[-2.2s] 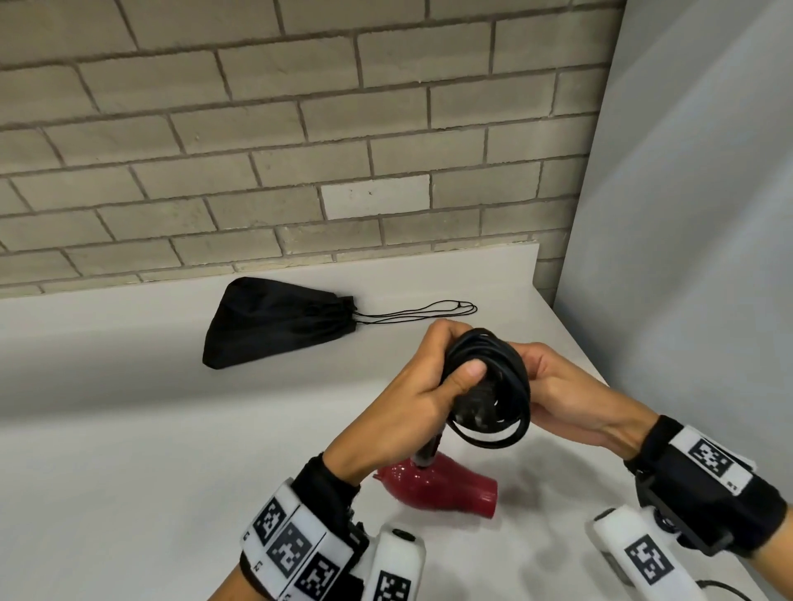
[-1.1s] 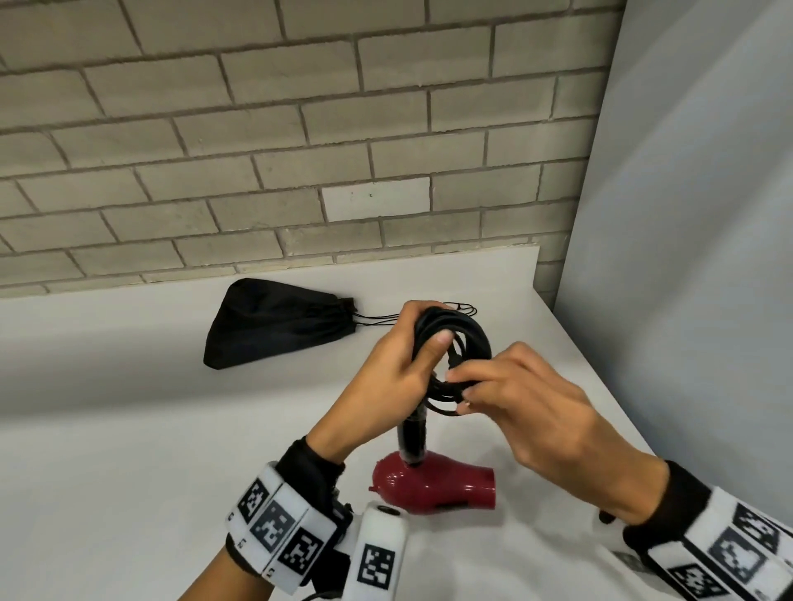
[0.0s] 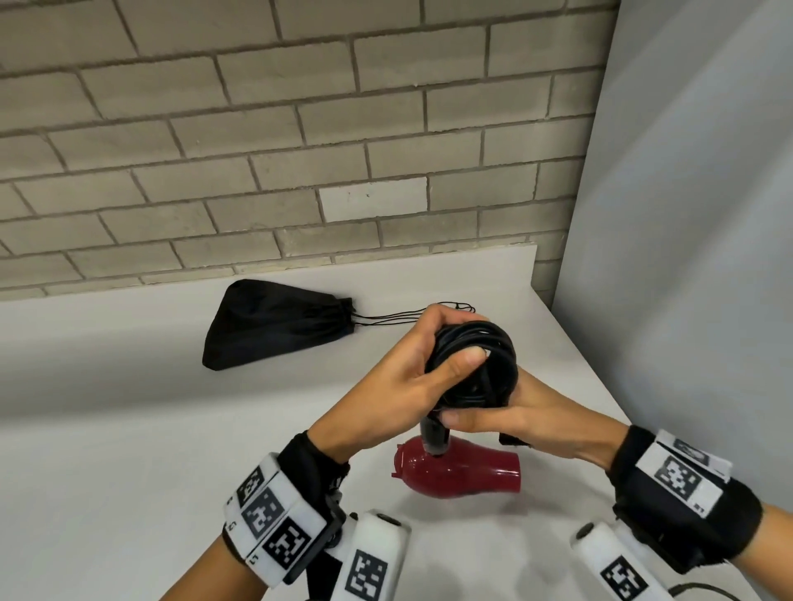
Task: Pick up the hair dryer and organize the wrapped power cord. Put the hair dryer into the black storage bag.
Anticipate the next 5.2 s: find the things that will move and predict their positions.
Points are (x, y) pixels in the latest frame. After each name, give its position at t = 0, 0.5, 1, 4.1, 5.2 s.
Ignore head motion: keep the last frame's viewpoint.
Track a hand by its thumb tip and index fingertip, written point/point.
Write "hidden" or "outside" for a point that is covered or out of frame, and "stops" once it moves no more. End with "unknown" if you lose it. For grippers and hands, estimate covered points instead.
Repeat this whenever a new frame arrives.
red hair dryer with black cord: (446, 466) (455, 453) hidden (474, 397) (474, 397)
black drawstring storage bag: (274, 323) (274, 323) (274, 323) hidden (270, 447)
left hand: (478, 350)/(483, 327) (476, 367)/(476, 316) unknown

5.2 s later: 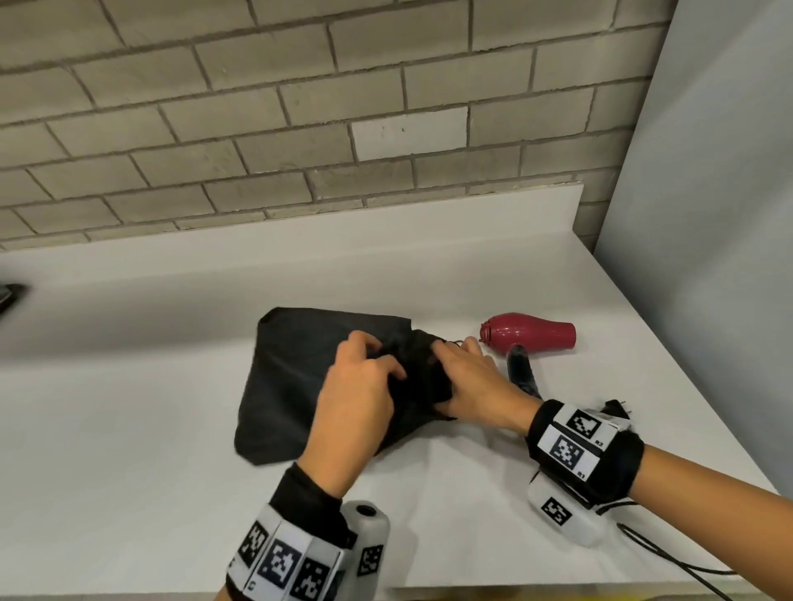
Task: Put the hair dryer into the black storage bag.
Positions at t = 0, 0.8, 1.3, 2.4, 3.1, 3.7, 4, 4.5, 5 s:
red hair dryer with black cord: (522, 336) (522, 336) (515, 340) (424, 453) hidden hidden hidden hidden hidden
black drawstring storage bag: (320, 378) (347, 380) (350, 379) (351, 355) (373, 371) (348, 370) (348, 360) (347, 355) (330, 357)
left hand: (377, 377)/(399, 378) (391, 387)/(427, 349) (398, 385)/(431, 342) (369, 399)/(426, 325) (457, 393)/(486, 324) (460, 351)/(466, 290) (431, 363)/(454, 349) (473, 356)/(493, 294) (451, 328)/(482, 286)
right hand: (426, 403)/(423, 362) (502, 376)/(535, 360) (552, 419)/(557, 370) (518, 469)/(529, 446) (451, 437)/(430, 392) (467, 451)/(464, 428) (447, 403)/(459, 378) (441, 395)/(424, 369) (421, 385)/(413, 366)

